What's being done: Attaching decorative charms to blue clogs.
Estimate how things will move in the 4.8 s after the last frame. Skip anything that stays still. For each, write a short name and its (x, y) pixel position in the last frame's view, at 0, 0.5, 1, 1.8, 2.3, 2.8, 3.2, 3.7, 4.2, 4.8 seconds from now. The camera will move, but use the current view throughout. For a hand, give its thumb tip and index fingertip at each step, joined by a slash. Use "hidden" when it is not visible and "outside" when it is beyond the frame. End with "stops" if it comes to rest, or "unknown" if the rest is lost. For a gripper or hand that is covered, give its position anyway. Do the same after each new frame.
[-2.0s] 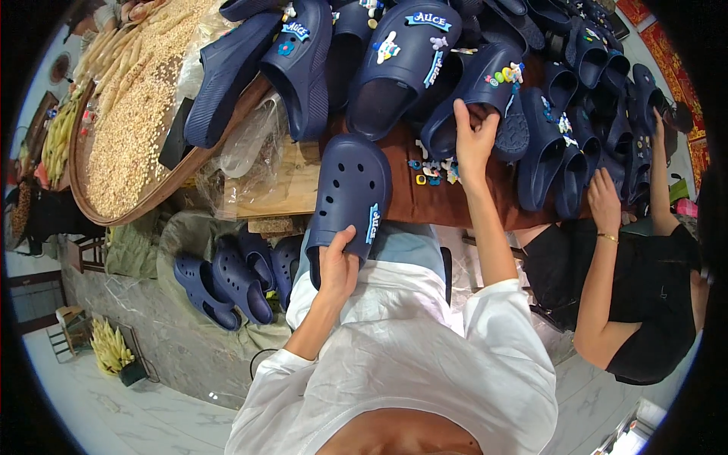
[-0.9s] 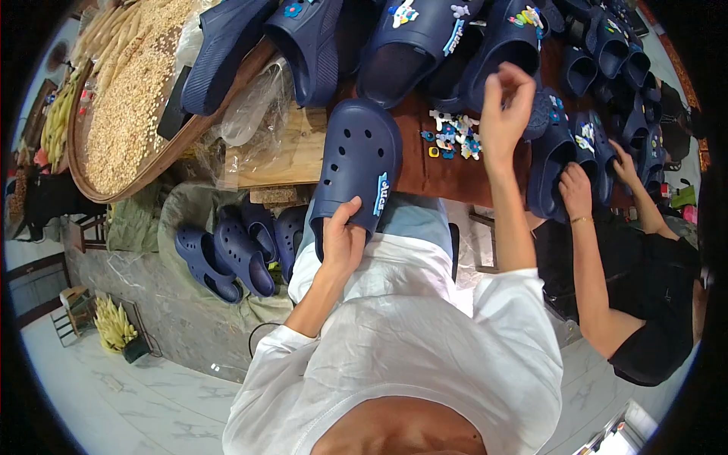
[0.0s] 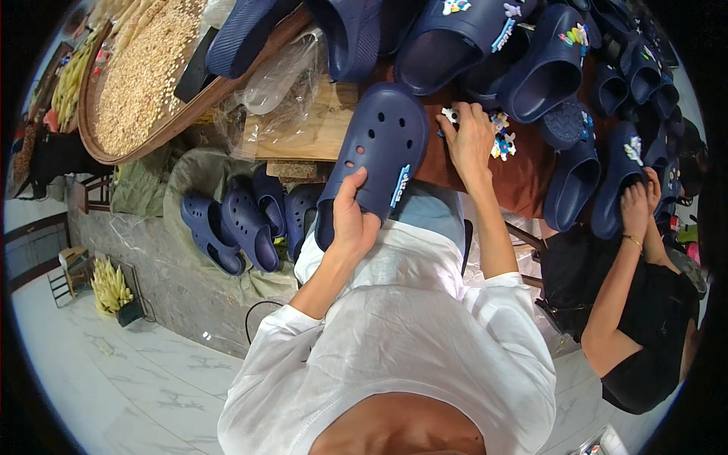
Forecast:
navy clog with Alice side label: (375, 157) (370, 161) (365, 171) (367, 172) (375, 169) (375, 168) (373, 166) stops
white bunny charm with dark blue hat: (450, 116) (431, 120) (408, 132) (401, 134) (397, 135) (399, 136) (394, 134) (392, 133) (392, 134) (400, 133)
blue flower charm: hidden hidden hidden hidden hidden hidden hidden hidden (467, 145) (434, 150)
left hand: (359, 170)/(368, 154) (362, 168)/(372, 153) (368, 180)/(376, 171) (365, 179)/(375, 167) (356, 178)/(367, 163) (341, 173)/(358, 164) (334, 174)/(352, 164) (331, 175)/(350, 164) (332, 174)/(350, 164) (341, 173)/(358, 161)
right hand: (442, 118)/(456, 108) (442, 120)/(437, 110) (417, 133)/(419, 117) (408, 134)/(415, 104) (404, 138)/(419, 111) (474, 150)/(472, 135) (452, 144)/(452, 133) (441, 158)/(442, 147) (468, 152)/(473, 140) (445, 150)/(439, 143)

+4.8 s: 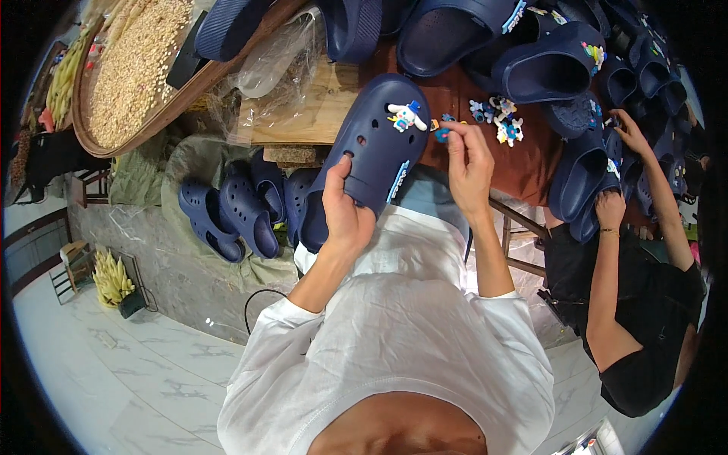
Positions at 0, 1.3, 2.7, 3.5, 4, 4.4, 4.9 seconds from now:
navy clog with Alice side label: (373, 148) (380, 157) (360, 145) (350, 140) (358, 137) (361, 139) (354, 146)
white bunny charm with dark blue hat: (406, 115) (397, 112) (380, 110) (365, 106) (380, 106) (391, 108) (412, 114)
blue flower charm: (441, 134) (413, 134) (392, 133) (378, 129) (391, 130) (399, 132) (413, 138)
white bunny charm with light blue hat: hidden hidden hidden (486, 129) (471, 120) (471, 117) (465, 120)
left hand: (343, 157)/(361, 144) (344, 160)/(369, 142) (312, 161)/(339, 143) (295, 160)/(319, 139) (303, 158)/(329, 141) (312, 156)/(340, 140) (336, 150)/(359, 137)
right hand: (454, 134)/(447, 127) (420, 135)/(428, 122) (453, 115)/(455, 108) (482, 136)/(496, 120) (485, 121)/(490, 110) (473, 127)/(480, 113) (470, 128)/(478, 120)

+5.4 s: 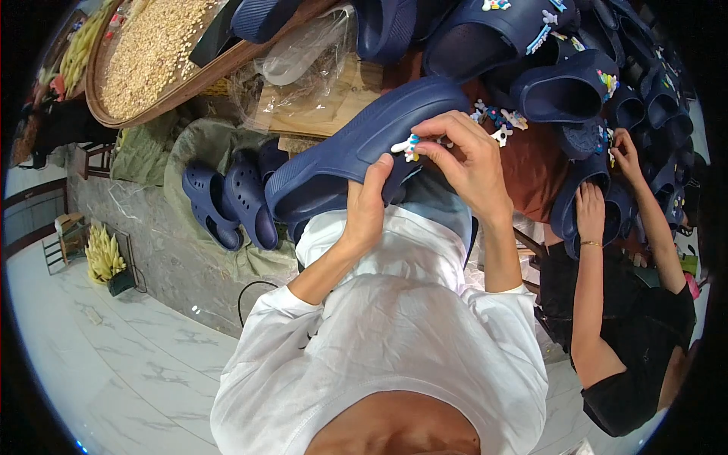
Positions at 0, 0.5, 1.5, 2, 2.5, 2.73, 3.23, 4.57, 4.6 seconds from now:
navy clog with Alice side label: (364, 146) (369, 141) (388, 154) (382, 154) (378, 156) (378, 156) (371, 157) (381, 163) (380, 163)
white bunny charm with dark blue hat: hidden hidden (430, 136) (423, 134) (430, 133) (441, 131) hidden (448, 152) (446, 152)
blue flower charm: hidden hidden hidden (425, 156) (429, 155) hidden hidden (436, 178) (434, 178)
white bunny charm with light blue hat: (408, 146) (400, 135) (384, 149) (377, 147) (382, 145) (399, 148) (405, 156) (397, 158) (394, 157)
small yellow charm: (476, 136) (476, 136) (476, 136) (466, 134) (468, 128) (438, 143) (426, 147) (414, 149) (412, 149)
left hand: (383, 155)/(393, 138) (370, 144)/(388, 133) (353, 144)/(372, 144) (366, 153)/(374, 146) (370, 152)/(377, 142) (388, 158)/(391, 142) (395, 175)/(392, 152) (381, 186)/(388, 158) (379, 183)/(387, 158)
right hand: (421, 147)/(424, 134) (420, 138)/(423, 124) (404, 160)/(411, 150) (467, 145)/(471, 137) (468, 137)/(474, 129) (441, 150)/(441, 136) (430, 151)/(443, 133) (416, 153)/(444, 105) (416, 152)/(445, 106)

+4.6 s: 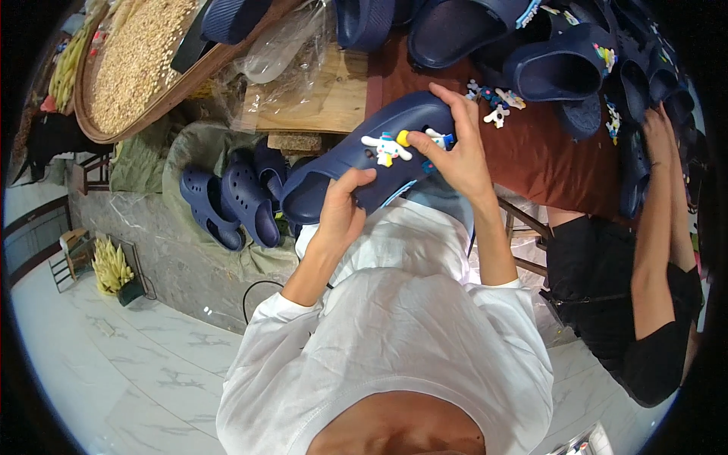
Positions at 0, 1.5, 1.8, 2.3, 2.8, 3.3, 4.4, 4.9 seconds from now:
navy clog with Alice side label: (371, 155) (361, 150) (360, 151) (359, 150) (376, 135) (384, 81) outside outside
white bunny charm with dark blue hat: (439, 139) (420, 126) (439, 129) (446, 128) (429, 134) (418, 56) hidden hidden
blue flower charm: (429, 166) (419, 149) hidden hidden hidden (425, 93) hidden hidden
white bunny charm with light blue hat: (386, 148) (372, 140) (390, 137) (391, 134) (367, 142) (345, 74) hidden hidden
small yellow charm: (403, 138) (387, 127) (408, 129) (414, 129) (393, 131) (367, 52) hidden hidden
small pink and blue charm: hidden (460, 107) (388, 158) (381, 148) (371, 152) (321, 85) hidden hidden
left hand: (371, 176)/(379, 149) (345, 158)/(359, 144) (367, 160)/(375, 142) (378, 159)/(387, 144) (357, 148)/(359, 139) (304, 74)/(342, 70) unknown
right hand: (407, 141)/(434, 90) (462, 116)/(466, 112) (402, 158)/(400, 149) (389, 152)/(390, 141) (386, 167)/(383, 143) (467, 135)/(466, 125) (440, 127)/(436, 118) (460, 102)/(464, 86)

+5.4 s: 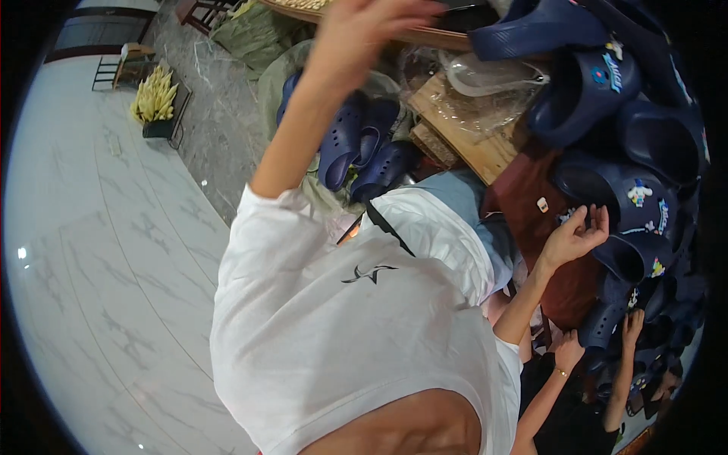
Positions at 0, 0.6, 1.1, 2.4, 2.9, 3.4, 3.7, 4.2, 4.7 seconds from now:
plain navy clog with holes: (340, 140) (348, 133) (340, 127) (511, 175) (517, 172) (517, 174) stops
left hand: outside (348, 149)/(350, 155) (316, 135)/(320, 142) (466, 166)/(481, 163) (475, 158)/(488, 157) (482, 164)/(496, 162) (482, 162)/(498, 164) (482, 174)/(497, 169) (485, 168)/(502, 164)
right hand: (583, 207)/(600, 208) (519, 188)/(519, 177) (511, 186)/(511, 178) (541, 214)/(547, 207) (554, 184)/(564, 177) (556, 202)/(561, 196) (569, 235)/(585, 240) (546, 232)/(566, 227) (570, 227)/(582, 226)

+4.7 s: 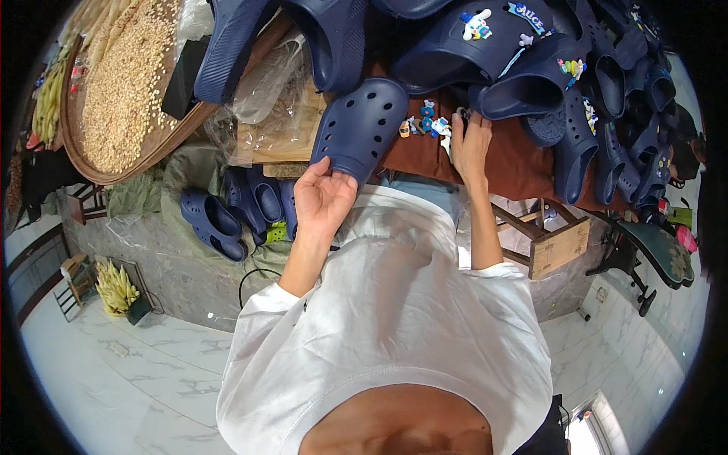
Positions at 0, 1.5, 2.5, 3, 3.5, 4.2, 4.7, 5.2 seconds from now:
white bunny charm with yellow trim: (442, 132) (401, 143) (381, 141) (381, 140) (383, 143) (377, 136) stops
left hand: (323, 160)/(337, 140) (355, 143)/(362, 133) (356, 146)/(364, 143) (357, 148)/(364, 144) (361, 153)/(365, 150) (355, 148)/(360, 140) stops
right hand: (456, 117)/(468, 104) (404, 147)/(402, 127) (391, 150)/(386, 137) (396, 159)/(384, 140) (389, 150)/(411, 128) (375, 148)/(391, 123) (380, 146)/(388, 124) (415, 141)/(416, 128)

